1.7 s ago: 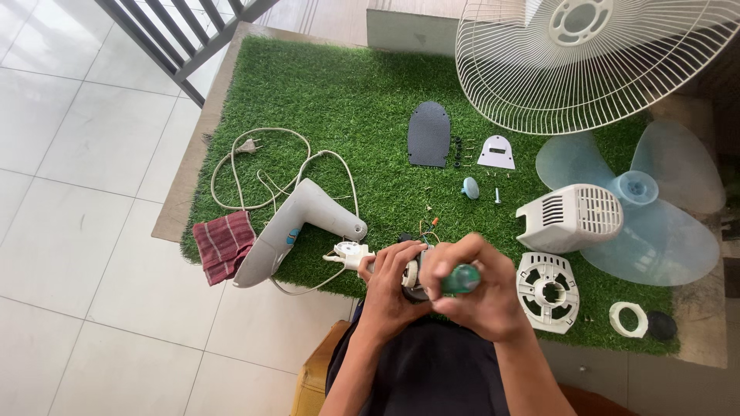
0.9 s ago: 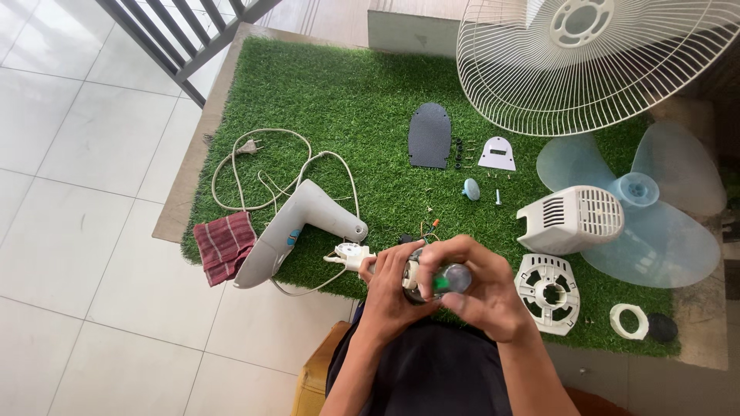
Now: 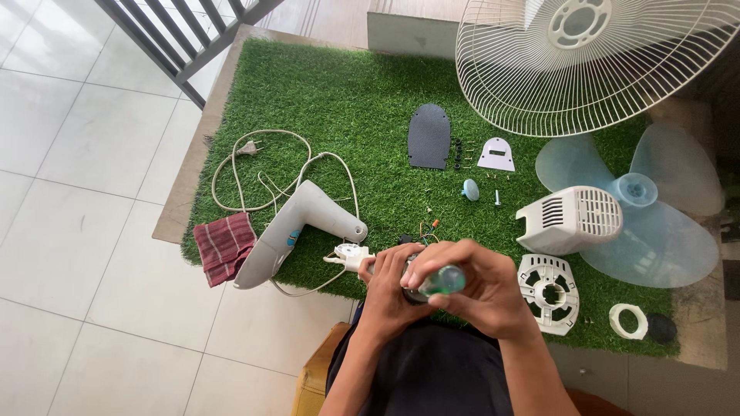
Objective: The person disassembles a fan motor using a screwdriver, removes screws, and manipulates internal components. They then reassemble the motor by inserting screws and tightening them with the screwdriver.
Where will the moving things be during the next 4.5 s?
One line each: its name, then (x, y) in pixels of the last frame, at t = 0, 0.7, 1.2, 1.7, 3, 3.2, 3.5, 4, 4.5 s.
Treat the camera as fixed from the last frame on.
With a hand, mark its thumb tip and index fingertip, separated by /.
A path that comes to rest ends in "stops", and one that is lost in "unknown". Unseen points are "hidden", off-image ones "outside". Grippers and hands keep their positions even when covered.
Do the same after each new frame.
green-handled screwdriver: (445, 281) (448, 276) (459, 279) (461, 283) (461, 286) (471, 284) (438, 280) (523, 285) (495, 279)
metal fan motor with white gearbox: (413, 280) (413, 278) (414, 278) (415, 279) (414, 281) (417, 279) (409, 280) (437, 284) (426, 279)
left hand: (439, 305)/(420, 248) (441, 304)/(420, 249) (440, 308)/(419, 250) (439, 306)/(420, 249) (442, 312)/(426, 251) (436, 308)/(421, 249) (442, 323)/(428, 268) (451, 317)/(448, 256) (445, 311)/(435, 250)
right hand: (431, 303)/(427, 272) (431, 298)/(430, 271) (434, 298)/(449, 263) (438, 307)/(449, 272) (422, 281)/(437, 302) (426, 272)/(434, 290) (402, 301)/(428, 280) (497, 280)/(503, 307) (463, 267)/(478, 296)

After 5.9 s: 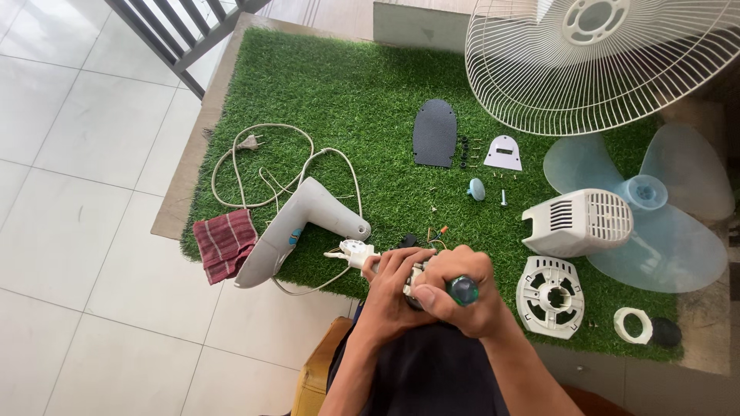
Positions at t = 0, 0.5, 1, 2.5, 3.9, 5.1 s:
green-handled screwdriver: (462, 290) (471, 289) (462, 286) (500, 279) (474, 289) (470, 298)
left hand: (441, 311)/(432, 255) (442, 307)/(428, 249) (440, 309)/(435, 256) (429, 312)/(421, 250) (426, 300)/(412, 253) (423, 258)/(414, 226)
right hand: (420, 291)/(442, 303) (432, 268)/(439, 298) (424, 300)/(449, 305) (465, 273)/(465, 268) (439, 286)/(437, 283) (444, 303)/(446, 269)

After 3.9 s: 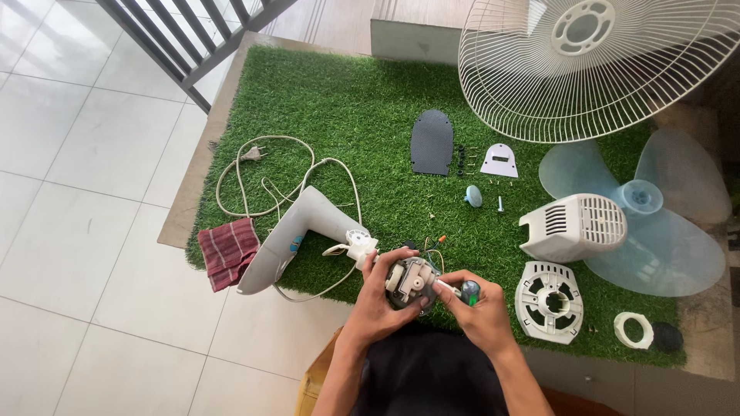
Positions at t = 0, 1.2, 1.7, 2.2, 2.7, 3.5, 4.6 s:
green-handled screwdriver: (471, 292) (469, 302) (477, 292) (473, 289) (507, 310) (494, 311) (475, 335)
metal fan motor with white gearbox: (410, 283) (412, 274) (410, 278) (397, 260) (404, 254) (434, 275) (437, 301)
black capacitor with wires: (409, 245) hidden hidden hidden hidden (459, 293) (436, 308)
left hand: (423, 302)/(409, 256) (421, 261)/(412, 231) (413, 266)/(409, 234) (381, 233)/(386, 215) (391, 224)/(395, 211) (436, 249)/(433, 228) (423, 312)/(410, 279)
right hand: (437, 289)/(435, 287) (443, 307)/(445, 275) (453, 298)/(458, 255) (447, 292)/(445, 294) (481, 314)/(477, 307) (463, 306)/(455, 291) (443, 325)/(443, 306)

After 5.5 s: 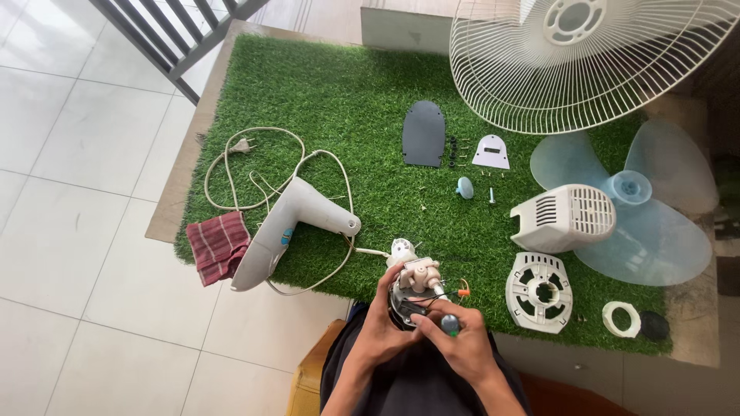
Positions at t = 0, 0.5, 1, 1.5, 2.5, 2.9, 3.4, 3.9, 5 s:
green-handled screwdriver: (450, 325) (469, 308) (431, 273) (424, 278) (507, 316) (514, 319) (570, 346) (524, 347) (516, 240)
metal fan motor with white gearbox: (416, 295) (415, 305) (413, 307) (411, 310) (406, 300) (402, 280) (402, 295) (400, 281) (408, 283)
black capacitor with wires: (414, 310) (437, 307) hidden hidden (468, 309) (476, 300) (543, 326) (482, 323) (461, 222)
left hand: (429, 333)/(402, 264) (428, 346)/(394, 258) (427, 342)/(391, 262) (423, 341)/(388, 261) (415, 330)/(382, 257) (412, 297)/(373, 238) (404, 311)/(372, 255) (402, 293)/(369, 247) (411, 295)/(379, 245)
right hand: (415, 324)/(411, 305) (437, 315)/(448, 306) (407, 286)/(418, 276) (400, 285)/(409, 269) (482, 311)/(477, 289) (488, 308)/(481, 279) (558, 337)/(555, 315) (489, 334)/(479, 310) (477, 228)/(470, 217)

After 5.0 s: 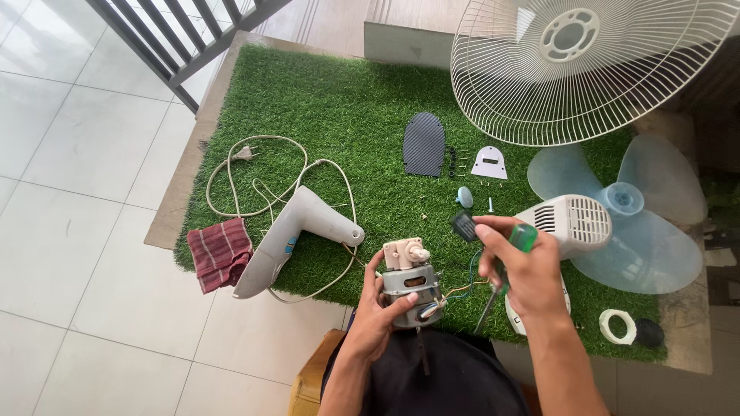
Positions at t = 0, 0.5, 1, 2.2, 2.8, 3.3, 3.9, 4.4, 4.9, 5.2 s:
green-handled screwdriver: (518, 245) (445, 249) (446, 259) (479, 279) (421, 281) (431, 272) (449, 279) (447, 281) (443, 284) (449, 288)
metal fan motor with white gearbox: (410, 287) (414, 306) (418, 311) (430, 310) (380, 322) (394, 314) (409, 313) (407, 315) (407, 316) (413, 318)
black capacitor with wires: (465, 226) (403, 246) (401, 252) (413, 263) (371, 255) (393, 243) (420, 232) (420, 235) (416, 236) (428, 251)
left hand: (415, 298)/(382, 249) (419, 326)/(388, 263) (401, 283)/(389, 255) (411, 253)/(410, 243) (368, 246)/(362, 234) (392, 237)/(384, 224) (423, 231)/(419, 225) (423, 233)/(421, 224) (418, 234)/(418, 221) (424, 248)/(425, 233)
right hand: (480, 233)/(473, 223) (415, 253)/(412, 243) (415, 264)/(411, 253) (452, 270)/(444, 265) (399, 277)/(395, 275) (406, 274)/(411, 272) (422, 277)/(416, 278) (420, 279)/(414, 279) (418, 284)/(412, 286) (450, 285)/(416, 278)

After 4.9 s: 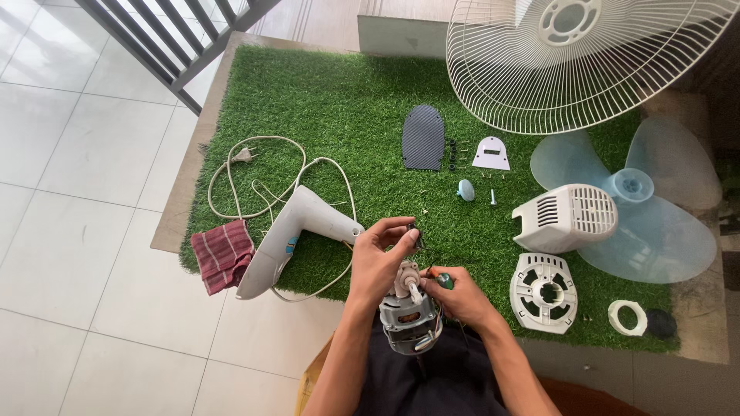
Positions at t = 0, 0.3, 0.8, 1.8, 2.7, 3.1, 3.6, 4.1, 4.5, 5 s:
green-handled screwdriver: (445, 281) (452, 285) (463, 293) (460, 293) (458, 299) (491, 248) (427, 193) (465, 254) (436, 259) (424, 262)
metal fan motor with white gearbox: (409, 314) (414, 317) (419, 308) (425, 307) (418, 307) (419, 302) (417, 301) (419, 303) (420, 308) (420, 310)
black capacitor with wires: (414, 235) (426, 251) (394, 299) (408, 282) (398, 282) stops
left hand: (415, 233)/(415, 219) (421, 247)/(422, 232) (391, 297)/(396, 284) (410, 286)/(403, 273) (400, 290)/(399, 266) (401, 290)/(401, 272) stops
right hand: (419, 281)/(414, 283) (450, 284)/(417, 275) (471, 279)/(424, 278) (428, 296)/(424, 280) (429, 305)/(420, 278) (462, 250)/(452, 236) (422, 194)/(426, 191) (432, 265)/(426, 258) (416, 280)/(411, 274) (412, 279)/(411, 272)

